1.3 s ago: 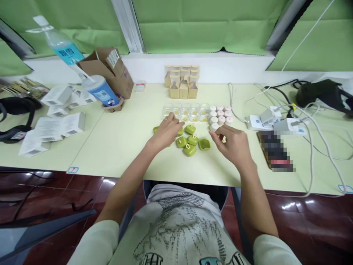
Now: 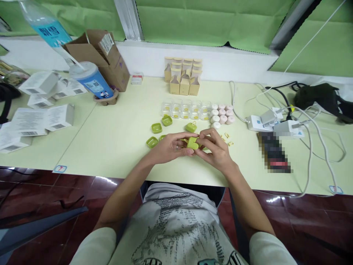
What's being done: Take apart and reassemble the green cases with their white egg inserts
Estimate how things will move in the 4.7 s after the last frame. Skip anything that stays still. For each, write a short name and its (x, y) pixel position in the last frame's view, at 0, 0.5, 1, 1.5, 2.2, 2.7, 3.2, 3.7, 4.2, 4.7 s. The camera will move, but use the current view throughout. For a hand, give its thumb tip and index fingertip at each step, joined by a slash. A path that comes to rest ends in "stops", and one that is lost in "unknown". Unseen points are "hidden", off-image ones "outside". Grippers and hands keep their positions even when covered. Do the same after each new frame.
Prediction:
green case: (192, 144) (172, 128) (175, 130) stops
green case: (191, 127) (191, 127) (190, 128) (189, 125) (196, 139) (192, 138) (163, 134) (173, 152) stops
green case: (182, 141) (182, 141) (182, 141) (182, 141) (182, 141) (182, 141) (182, 141) (188, 134) (186, 137) (192, 141)
small gold ring: (193, 125) (193, 125) hidden hidden (200, 138) (196, 139) (216, 131) hidden hidden hidden
small gold ring: (181, 140) (181, 140) (181, 140) (181, 140) (181, 140) (181, 140) (181, 140) (189, 132) (192, 136) (194, 141)
left hand: (196, 154)/(199, 138) (176, 135)/(177, 125) (174, 134)/(175, 138) (183, 135)/(184, 116) (189, 142)/(207, 132) (185, 139)/(197, 129) (162, 139)/(164, 131) (167, 155)/(171, 147) (192, 144)/(192, 130) (191, 144)/(201, 137)
right hand: (195, 146)/(193, 145) (220, 135)/(217, 133) (192, 133)/(187, 130) (189, 128)/(190, 122) (195, 142)/(193, 141) (197, 142)/(199, 138) (215, 132)/(211, 133) (186, 138)/(185, 129) (190, 138)/(191, 137) (192, 144)/(192, 143)

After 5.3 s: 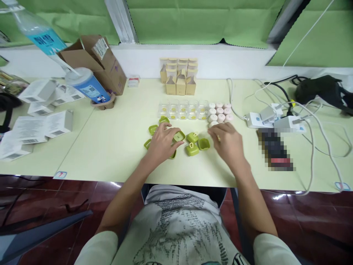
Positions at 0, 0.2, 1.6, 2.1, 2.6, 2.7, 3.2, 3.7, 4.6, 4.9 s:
green case: (192, 137) (192, 137) (189, 138) (189, 141) (188, 141) (189, 144) stops
green case: (192, 149) (192, 149) (192, 149) (192, 149) (192, 149) (192, 149) (194, 156) (195, 151) (181, 136) (180, 135)
small gold ring: (194, 135) hidden hidden (195, 138) (221, 134) (223, 136) hidden hidden hidden hidden
small gold ring: (191, 145) (191, 145) hidden hidden hidden hidden hidden hidden (230, 132) hidden
left hand: (183, 142)/(180, 133) (182, 144)/(182, 136) (186, 142)/(198, 134) (187, 143)/(197, 135) (187, 146)/(190, 136) (188, 149)/(191, 140) (175, 139)/(187, 138) (197, 158)/(206, 143) (177, 143)/(184, 132) (177, 141)/(182, 131)
right hand: (210, 131)/(207, 133) (191, 140)/(190, 134) (190, 141)/(187, 141) (192, 142)/(191, 141) (221, 132)/(219, 132) (226, 137)/(224, 138) (200, 156)/(196, 159) (201, 151)/(199, 152) (230, 132)/(231, 135) (222, 149)/(226, 132)

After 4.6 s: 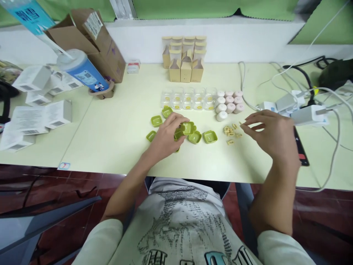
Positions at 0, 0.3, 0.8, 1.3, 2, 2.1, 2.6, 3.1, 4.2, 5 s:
green case: (157, 121) (157, 121) (157, 121) (157, 119) (163, 116) (163, 117) (165, 117) stops
green case: (167, 112) (167, 112) (167, 112) (167, 112) (168, 112) (170, 112) (177, 116) stops
green case: (173, 124) (173, 124) (173, 124) (173, 124) (173, 124) (173, 124) (173, 124) (173, 124) (181, 126) (197, 114)
green case: (186, 128) (185, 127) (195, 132) (202, 114) (188, 116) (187, 117) hidden hidden (186, 116) (186, 116)
left hand: (182, 135)/(190, 123) (181, 134)/(188, 122) (194, 140)/(195, 127) (160, 118)/(158, 116) (166, 120)/(167, 117) (168, 119)/(168, 121) (167, 122)/(171, 116) (166, 122)/(169, 120) (166, 117)/(168, 119) (168, 120)/(170, 119)
right hand: (240, 124)/(241, 127) (229, 142)/(234, 123) (219, 135)/(213, 129) (206, 120)/(203, 125) (190, 117)/(187, 122) (191, 117)/(187, 123) (188, 117)/(182, 121) (184, 120)/(181, 124) (192, 131)/(188, 137) unknown

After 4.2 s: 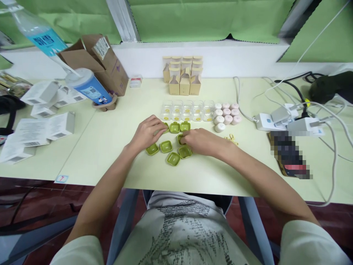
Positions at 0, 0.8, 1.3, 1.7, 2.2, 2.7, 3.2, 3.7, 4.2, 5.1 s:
green case: (181, 138) (197, 125) stops
green case: (185, 152) (185, 152) (185, 152) (185, 152) (185, 152) (185, 152) (185, 152) (185, 152) (190, 158) (187, 145)
green case: (211, 149) (211, 149) (211, 149) (211, 149) (211, 149) (211, 149) (211, 149) hidden hidden (199, 146)
left hand: (167, 129)/(168, 130) (169, 131)/(170, 130) (169, 131)/(169, 130) (169, 131)/(170, 130) (176, 130)/(174, 129) (177, 128)/(177, 127) (161, 142)/(162, 137) (158, 151)/(164, 147) (154, 150)/(159, 144) (151, 149)/(157, 138)

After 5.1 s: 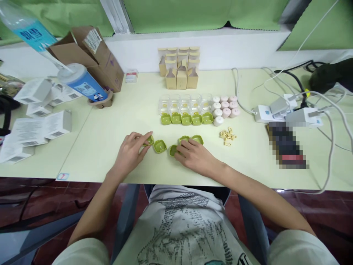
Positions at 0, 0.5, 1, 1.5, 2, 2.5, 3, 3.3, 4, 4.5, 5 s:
green case: (148, 140) (141, 145) hidden hidden hidden (163, 128) stops
green case: (174, 150) (174, 148) (174, 148) (184, 143) (184, 129) stops
green case: (159, 146) (159, 146) (160, 149) (173, 141) (175, 128) stops
green case: (184, 140) (185, 139) (189, 142) (194, 138) (195, 130) stops
green case: (197, 140) (198, 140) hidden hidden hidden hidden (205, 127) stops
left hand: (148, 144)/(154, 134) (142, 154)/(150, 147) (160, 155)/(162, 157) (179, 149)/(172, 147) (178, 134)/(172, 133) (168, 132)/(161, 116) (165, 134)/(159, 121) (168, 135)/(161, 122) (167, 134)/(159, 120) (157, 117)/(155, 115) (155, 114)/(156, 114)
right hand: (177, 153)/(178, 155) (194, 146)/(194, 144) (198, 144)/(195, 145) (200, 141)/(199, 142) (192, 136)/(200, 132) (190, 132)/(197, 125) (204, 131)/(205, 121) (202, 133)/(204, 119) (199, 130)/(202, 119) (244, 98)/(236, 105) (204, 117)/(204, 118)

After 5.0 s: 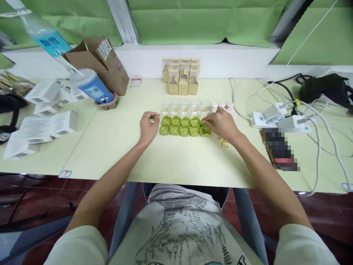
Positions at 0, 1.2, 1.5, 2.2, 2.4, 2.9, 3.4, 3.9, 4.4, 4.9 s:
left hand: (157, 117)/(159, 117) (156, 114)/(157, 116) (156, 108)/(152, 120) (156, 101)/(150, 107) (156, 102)/(151, 107) (159, 106)/(156, 105) stops
right hand: (204, 121)/(203, 122) (248, 100)/(240, 107) (259, 107)/(249, 112) unknown

